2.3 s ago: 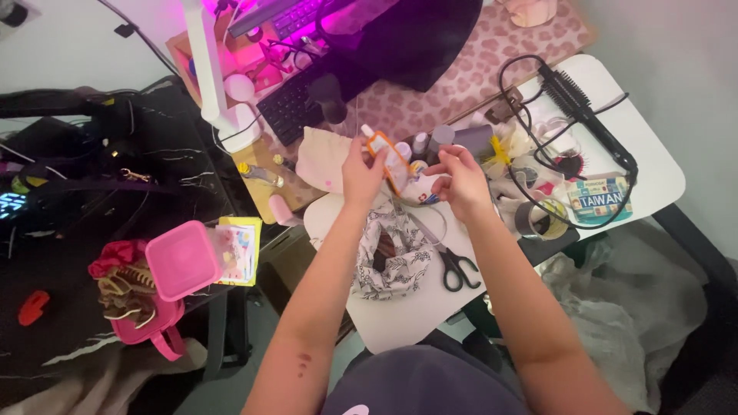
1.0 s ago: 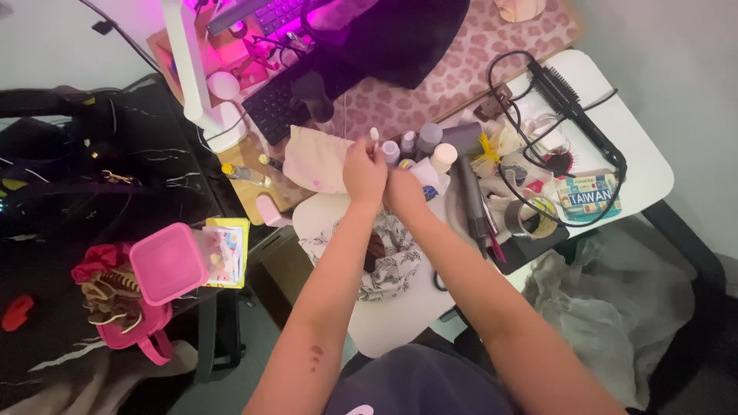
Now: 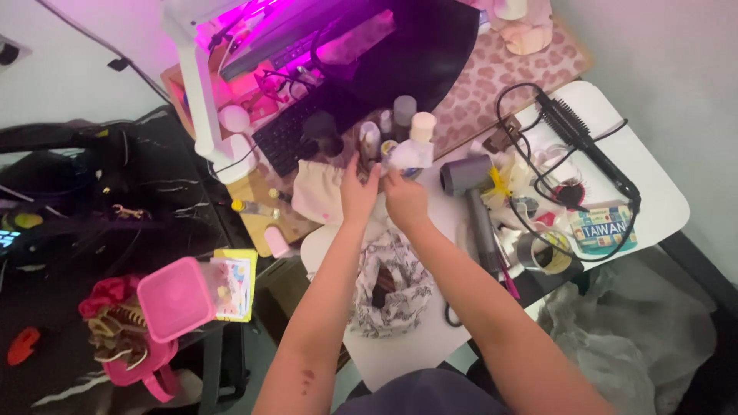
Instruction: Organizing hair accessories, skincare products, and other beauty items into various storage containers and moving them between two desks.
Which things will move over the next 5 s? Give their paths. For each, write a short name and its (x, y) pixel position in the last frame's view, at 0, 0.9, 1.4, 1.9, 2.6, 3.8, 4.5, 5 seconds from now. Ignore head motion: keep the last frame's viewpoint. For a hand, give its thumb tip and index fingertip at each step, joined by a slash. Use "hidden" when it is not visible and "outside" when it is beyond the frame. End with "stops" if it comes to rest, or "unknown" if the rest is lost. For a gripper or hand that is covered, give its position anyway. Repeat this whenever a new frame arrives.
white cosmetic bottle: hidden hidden (493, 134) (453, 199) (396, 282) hidden hidden hidden
gray hair dryer: (473, 194) (473, 194) (473, 194) (473, 194) (473, 194) (458, 212) (433, 196) (433, 196)
black and white patterned pouch: (386, 288) (386, 288) (386, 288) (386, 288) (386, 288) (379, 282) (359, 289) (376, 287)
bunch of makeup brushes and pencils: (505, 271) (505, 271) (505, 271) (505, 271) (505, 271) (505, 271) (505, 271) (466, 258)
left hand: (379, 164)/(357, 152) (453, 192)/(448, 176) (458, 194)/(433, 170) (442, 230)/(442, 207) (371, 222)/(383, 234) (383, 289)/(388, 263) (406, 287)/(403, 268) (372, 262)/(368, 257)
right hand: (390, 189)/(386, 178) (470, 150)/(474, 147) (473, 144)/(490, 132) (475, 185)/(464, 172) (412, 277)/(402, 263) (449, 267)/(460, 257) (437, 252)/(445, 245) (464, 260)/(478, 253)

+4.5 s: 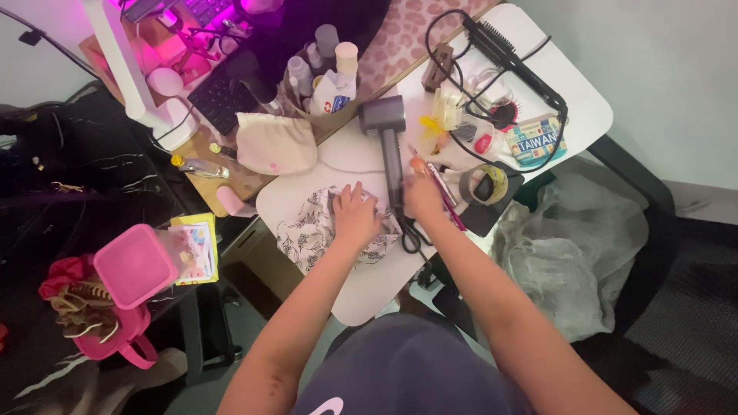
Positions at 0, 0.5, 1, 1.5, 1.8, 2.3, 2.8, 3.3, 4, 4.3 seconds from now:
black and white patterned pouch: (334, 228) (352, 225) (356, 213) (333, 213) (350, 217) (330, 221) stops
bunch of makeup brushes and pencils: (441, 190) (427, 171) (414, 150) (334, 225) (352, 223) hidden hidden hidden hidden hidden
white fluffy headband: hidden hidden (398, 161) (401, 173) (406, 169) (365, 145) (157, 256) (132, 266) stops
gray tape roll: (484, 184) (484, 184) (484, 184) (484, 184) (484, 184) (484, 184) (484, 184) (484, 184) (458, 193) (416, 171)
left hand: (379, 218)/(374, 201) (344, 202)/(339, 199) (335, 214)/(336, 177) (308, 225)/(301, 181) (346, 218)/(342, 182) (345, 212)/(337, 186) (175, 310)/(158, 309) (205, 271)/(193, 267) (412, 223)/(410, 206) (405, 189)/(407, 187)
right hand: (406, 184)/(413, 177) (433, 188)/(445, 179) (410, 156)/(410, 157) (340, 237)/(345, 221) (396, 174)/(403, 164) (403, 138)/(408, 137) (197, 223)/(206, 230) (216, 229)/(219, 215) (450, 213)/(455, 206) (419, 201)/(421, 191)

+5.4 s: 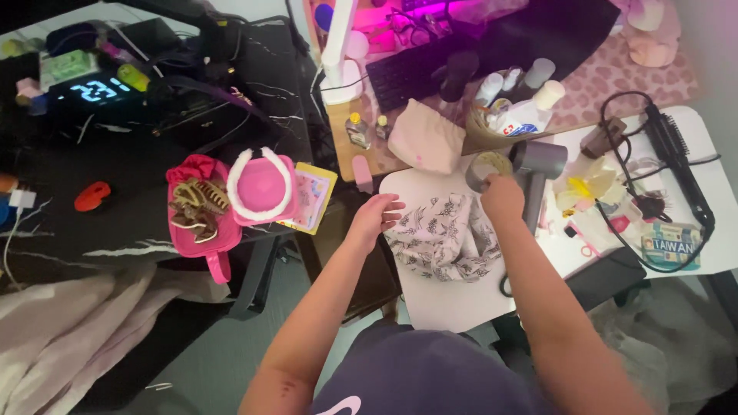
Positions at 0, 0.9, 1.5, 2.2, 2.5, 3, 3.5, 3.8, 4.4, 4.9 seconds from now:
small white paper scrap: hidden hidden (551, 254) (502, 252) (492, 260) (490, 268) hidden hidden hidden hidden
thin pink eyebrow brushes: (565, 234) (565, 234) (565, 234) (565, 234) (565, 234) (565, 234) (575, 239) (555, 237) (621, 261) (534, 227)
left hand: (390, 197)/(397, 197) (503, 229)/(500, 230) (510, 247)/(504, 244) (500, 232)/(498, 238) (508, 234)/(498, 250) (507, 265)/(504, 258) (533, 245)/(534, 241) (528, 250)/(521, 247) (562, 230)/(563, 219) (516, 225)/(521, 228)
right hand: (485, 186)/(487, 183) (554, 251)/(555, 249) (541, 253)/(553, 252) (514, 249)/(522, 238) (524, 243)/(528, 235) (566, 252)/(570, 249) (574, 251)/(574, 247) (551, 243)/(557, 240) (612, 255)/(614, 255) (520, 234)/(521, 222)

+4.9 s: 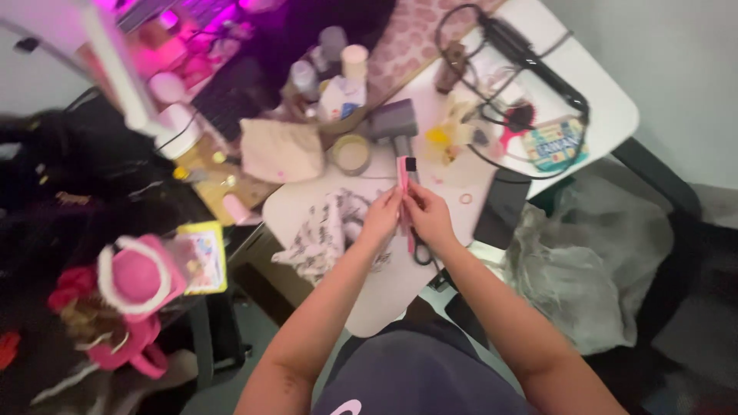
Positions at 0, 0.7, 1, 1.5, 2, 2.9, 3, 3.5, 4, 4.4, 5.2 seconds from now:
black and white patterned pouch: (326, 236) (326, 240) (310, 238) (350, 237) (330, 251) (336, 243) stops
white fluffy headband: (133, 276) (133, 276) (133, 276) (133, 276) (133, 276) (133, 276) (133, 276) (133, 276) (133, 276) (109, 277) (122, 270)
thin pink eyebrow brushes: (406, 188) (328, 221) (316, 240) (354, 229) hidden hidden hidden hidden hidden hidden hidden
small pink hair tie: (466, 198) (466, 198) (466, 198) (466, 198) (455, 201) (437, 207) (434, 203) (320, 204) hidden hidden hidden
pink square lid: (142, 274) (142, 274) (142, 274) (142, 274) (142, 274) (142, 274) (142, 274) (142, 274) (142, 274) (115, 282) (124, 275)
left hand: (400, 190)/(409, 189) (308, 228)/(311, 217) (275, 244)/(283, 216) (322, 250)/(334, 225) (363, 230)/(370, 212) (407, 178)/(405, 171) (409, 163)/(416, 174) (267, 228)/(282, 231) (147, 297)/(159, 301) (163, 298)/(136, 296) (170, 290)/(134, 297)
right hand: (405, 197)/(403, 185) (340, 224)/(335, 221) (342, 254)/(331, 228) (368, 250)/(367, 215) (446, 190)/(447, 185) (435, 207)/(444, 197) (431, 208)/(436, 203) (335, 192)/(329, 194) (196, 251)/(227, 245) (182, 266)/(217, 251) (195, 264)/(226, 248)

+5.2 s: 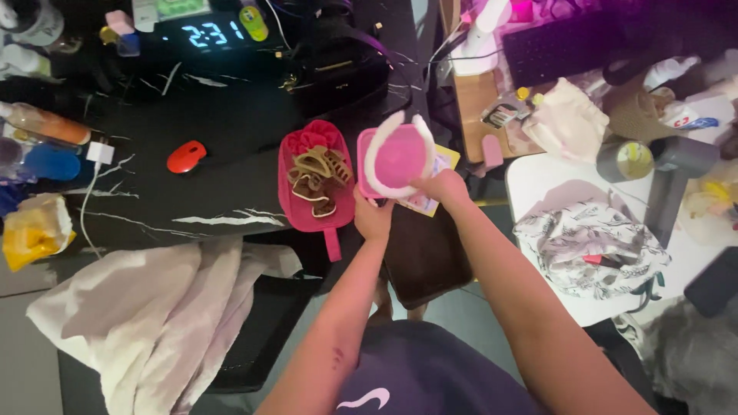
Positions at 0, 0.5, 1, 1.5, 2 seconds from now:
white fluffy headband: (399, 156) (407, 157) (413, 135) (352, 156) (270, 177)
pink square lid: (394, 161) (403, 164) (403, 157) (350, 161) (272, 183)
left hand: (395, 196)/(359, 181) (407, 207)/(357, 174) (386, 190)/(354, 176) (337, 183)/(330, 174) (272, 204)/(263, 208)
right hand: (413, 184)/(438, 186) (417, 182)/(424, 187) (424, 163)/(435, 168) (374, 170)/(396, 176) (408, 160)/(405, 162)

